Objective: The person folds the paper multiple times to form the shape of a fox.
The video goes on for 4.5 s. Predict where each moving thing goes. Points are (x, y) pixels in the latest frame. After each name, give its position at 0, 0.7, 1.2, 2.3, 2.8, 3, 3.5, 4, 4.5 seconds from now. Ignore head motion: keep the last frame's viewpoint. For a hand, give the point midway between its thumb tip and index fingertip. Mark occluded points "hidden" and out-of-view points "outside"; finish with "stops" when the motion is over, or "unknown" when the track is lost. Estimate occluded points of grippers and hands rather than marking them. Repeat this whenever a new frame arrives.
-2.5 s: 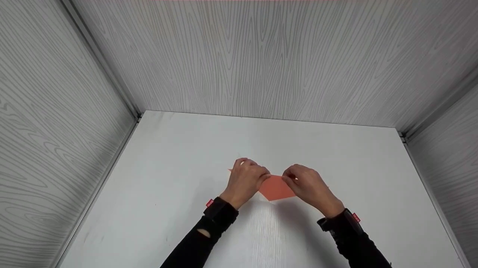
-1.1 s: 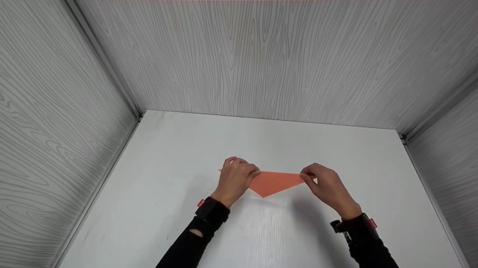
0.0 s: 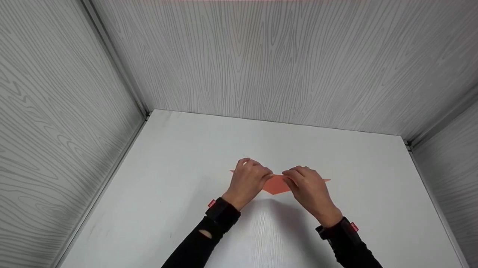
orange origami paper: (276, 183) (280, 187) (282, 187) (282, 188) (288, 185) (288, 185) (286, 187) (280, 187) (273, 186)
left hand: (269, 171) (276, 172) (271, 173) (259, 172) (249, 169) (247, 168) (240, 168) (249, 163) (243, 170)
right hand: (281, 174) (282, 176) (286, 178) (288, 179) (295, 176) (295, 176) (295, 176) (289, 175) (297, 176)

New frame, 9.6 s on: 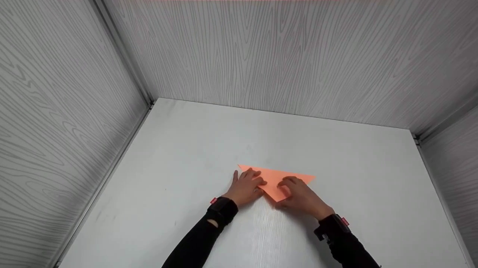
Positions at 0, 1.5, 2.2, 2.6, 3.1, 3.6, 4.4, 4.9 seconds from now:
right hand: (276, 193) (281, 180) (280, 178) (281, 178) (281, 178) (281, 179) (271, 186) (273, 185)

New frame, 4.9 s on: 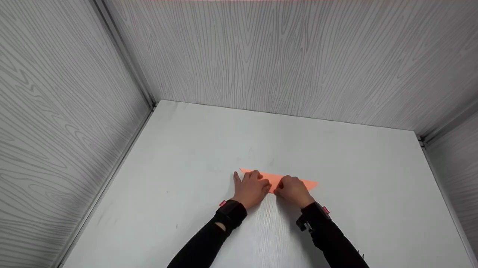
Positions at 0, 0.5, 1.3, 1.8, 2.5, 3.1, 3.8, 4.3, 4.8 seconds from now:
left hand: (265, 183) (267, 184) (268, 184) (268, 184) (265, 183) (255, 183) stops
right hand: (275, 188) (276, 187) (294, 193) (288, 188) (279, 189) (280, 190) (269, 188) (292, 193) (294, 191)

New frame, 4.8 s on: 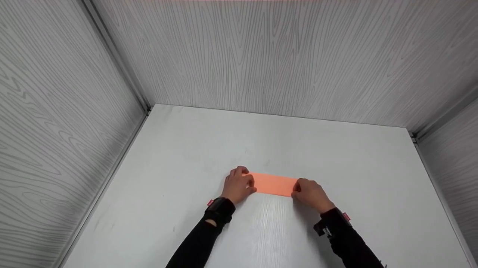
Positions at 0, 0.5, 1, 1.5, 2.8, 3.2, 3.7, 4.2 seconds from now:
left hand: (251, 184) (251, 184) (250, 185) (250, 185) (264, 202) (268, 200) (268, 201) (266, 191)
right hand: (290, 190) (263, 188) (281, 190) (290, 190) (280, 181) (278, 182) (276, 175) (279, 167)

